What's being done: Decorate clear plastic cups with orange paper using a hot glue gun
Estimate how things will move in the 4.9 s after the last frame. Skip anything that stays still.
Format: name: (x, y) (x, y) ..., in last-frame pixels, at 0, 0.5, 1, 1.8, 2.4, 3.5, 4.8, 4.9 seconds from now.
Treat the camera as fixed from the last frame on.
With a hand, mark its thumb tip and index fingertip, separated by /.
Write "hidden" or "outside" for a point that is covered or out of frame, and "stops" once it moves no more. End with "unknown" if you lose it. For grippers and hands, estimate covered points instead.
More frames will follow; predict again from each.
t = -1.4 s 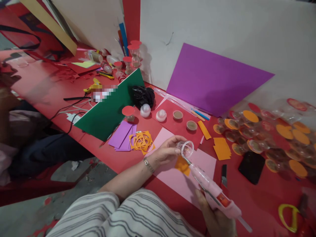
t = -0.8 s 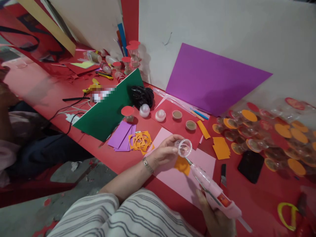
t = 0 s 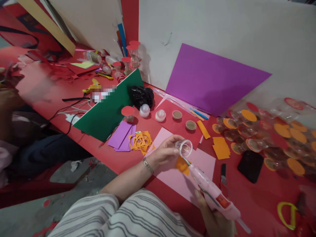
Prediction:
pink hot glue gun: (216, 196) (219, 195) (219, 194) (223, 192) (218, 194) stops
right hand: (196, 195)/(198, 195) (197, 192)/(197, 186) (200, 192)/(199, 190) (201, 191)/(199, 185) (200, 193)/(199, 186) (199, 196)/(199, 196) (205, 201)/(201, 195) (204, 201)/(202, 195)

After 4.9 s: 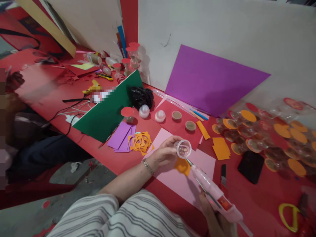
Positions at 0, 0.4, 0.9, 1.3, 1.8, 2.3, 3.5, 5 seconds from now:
clear plastic cup: (183, 149) (183, 148) (183, 149) (183, 151) (183, 150) (182, 151) (183, 152) (189, 159)
left hand: (179, 152)/(180, 142) (179, 152)/(179, 142) (178, 152)/(179, 142) (178, 154)/(181, 143) (178, 153)/(180, 143) (177, 154)/(180, 144) (178, 153)/(181, 145) (183, 159)/(188, 152)
right hand: (204, 202)/(202, 196) (205, 199)/(202, 194) (202, 199)/(197, 195) (200, 197)/(196, 193) (200, 198)/(198, 190) (201, 200)/(197, 196) unknown

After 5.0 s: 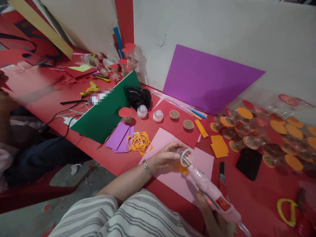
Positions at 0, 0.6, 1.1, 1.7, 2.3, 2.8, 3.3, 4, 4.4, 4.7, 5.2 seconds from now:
pink hot glue gun: (216, 196) (219, 197) (219, 198) (217, 198) (218, 200) (221, 200) (220, 201) (224, 200) (223, 199) (225, 200) (225, 202)
right hand: (195, 198)/(200, 187) (201, 199)/(196, 195) (202, 201)/(197, 197) (197, 200)/(199, 187) (199, 197)/(197, 184) (202, 199)/(203, 189) (201, 202)/(204, 187) (204, 202)/(205, 190) (203, 201)/(204, 190) (204, 197)/(203, 187) (205, 200)/(204, 191)

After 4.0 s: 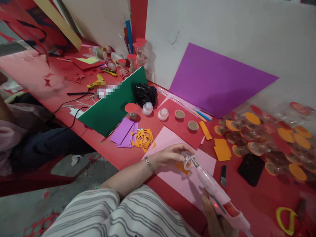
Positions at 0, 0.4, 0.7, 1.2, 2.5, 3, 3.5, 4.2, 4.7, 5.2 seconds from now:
pink hot glue gun: (224, 201) (224, 201) (226, 202) (226, 203) (224, 202) (228, 200) (227, 198) (224, 198) (221, 197) (218, 197)
clear plastic cup: (189, 161) (188, 161) (188, 160) (188, 161) (187, 161) (187, 160) (186, 157) (185, 156) (184, 153) (184, 151)
left hand: (186, 161)/(192, 155) (186, 161)/(192, 154) (186, 161)/(192, 155) (185, 162)/(192, 155) (185, 161)/(191, 155) (185, 160)/(191, 154) (182, 155)/(188, 152) (183, 151)/(188, 152) (182, 148)/(187, 150) (182, 147)/(187, 147)
right hand: (204, 202)/(205, 191) (203, 201)/(205, 190) (204, 198)/(204, 188) (206, 200)/(205, 191) (203, 199)/(207, 189) (204, 196)/(206, 190) (203, 196)/(204, 189) (206, 196)/(203, 190) (201, 195)/(200, 191) (201, 196)/(200, 192)

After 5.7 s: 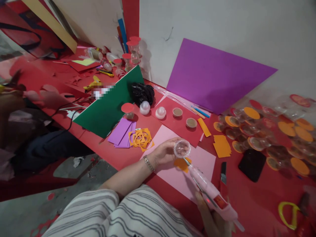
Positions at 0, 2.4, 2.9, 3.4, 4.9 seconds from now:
pink hot glue gun: (214, 197) hidden hidden (233, 197) (250, 198)
clear plastic cup: (182, 148) (187, 163) stops
left hand: (179, 145)/(185, 145) (183, 169)/(191, 153) (184, 166)/(191, 150) (183, 167)/(190, 150) (182, 167)/(188, 158)

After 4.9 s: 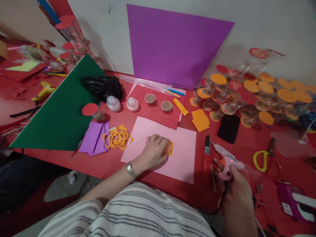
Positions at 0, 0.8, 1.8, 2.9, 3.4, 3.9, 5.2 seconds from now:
pink hot glue gun: (227, 162) (223, 165) (223, 165) (225, 165) (218, 162) (191, 164) (186, 160)
left hand: (166, 154)/(170, 143) (155, 143)/(163, 139) (156, 142)/(162, 138) (172, 155)/(169, 144) (165, 150)/(165, 145) stops

